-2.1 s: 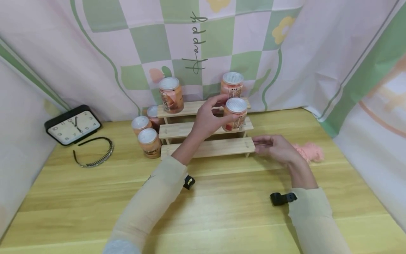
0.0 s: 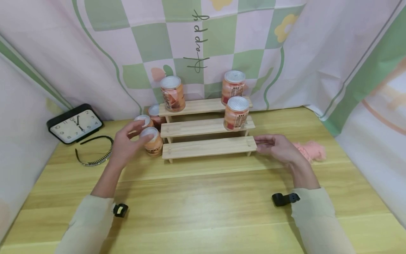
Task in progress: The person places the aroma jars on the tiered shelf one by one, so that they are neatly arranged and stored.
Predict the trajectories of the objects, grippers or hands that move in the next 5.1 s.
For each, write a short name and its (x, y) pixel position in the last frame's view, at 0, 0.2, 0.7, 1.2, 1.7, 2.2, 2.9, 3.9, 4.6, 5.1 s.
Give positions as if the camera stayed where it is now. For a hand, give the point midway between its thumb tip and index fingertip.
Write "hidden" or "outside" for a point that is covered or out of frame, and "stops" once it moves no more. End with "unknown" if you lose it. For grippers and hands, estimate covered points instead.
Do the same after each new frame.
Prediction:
orange aroma jar with white lid: (152, 142) (152, 142) (152, 141) (150, 142) (146, 133) (146, 129) (154, 126) (170, 120) (176, 119) (176, 119)
left hand: (158, 128) (156, 131) (158, 135) (156, 135) (150, 126) (149, 121) (158, 117) (176, 111) (182, 110) (181, 110)

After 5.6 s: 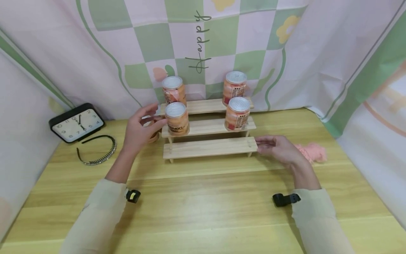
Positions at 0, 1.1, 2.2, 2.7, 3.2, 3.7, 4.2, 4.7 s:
orange aroma jar with white lid: (150, 134) (150, 134) (146, 130) (147, 132) (151, 139) (163, 144) (175, 147) (186, 145)
left hand: (171, 111) (150, 116) (150, 121) (149, 122) (152, 129) (162, 134) (174, 137) (185, 137)

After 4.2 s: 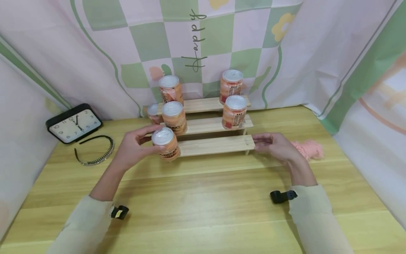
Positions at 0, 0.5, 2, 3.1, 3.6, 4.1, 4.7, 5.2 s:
orange aroma jar with white lid: (166, 144) (175, 144) (215, 139) (235, 138) stops
left hand: (171, 136) (182, 136) (224, 130) (246, 130) (248, 131) (248, 131) (235, 129) (219, 131)

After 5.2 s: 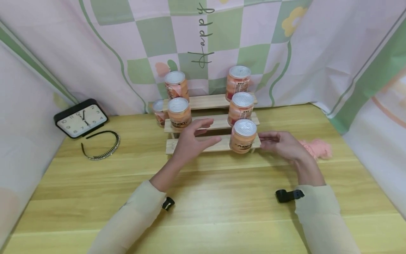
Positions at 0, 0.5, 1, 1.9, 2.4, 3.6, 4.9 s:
left hand: (225, 128) (209, 130) (197, 130) (168, 118) (163, 109) (170, 105) (160, 107)

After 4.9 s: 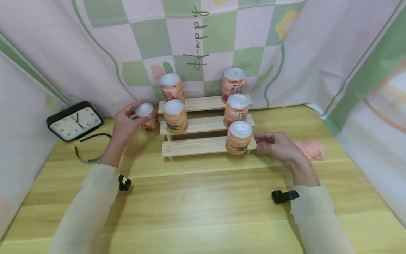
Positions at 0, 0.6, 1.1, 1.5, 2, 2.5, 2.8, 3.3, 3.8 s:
orange aroma jar with white lid: (148, 117) (143, 123) (145, 131) (152, 137) (168, 143) (181, 144) (182, 144) (180, 143) (179, 142)
left hand: (156, 108) (151, 114) (152, 122) (159, 129) (176, 135) (190, 137) stops

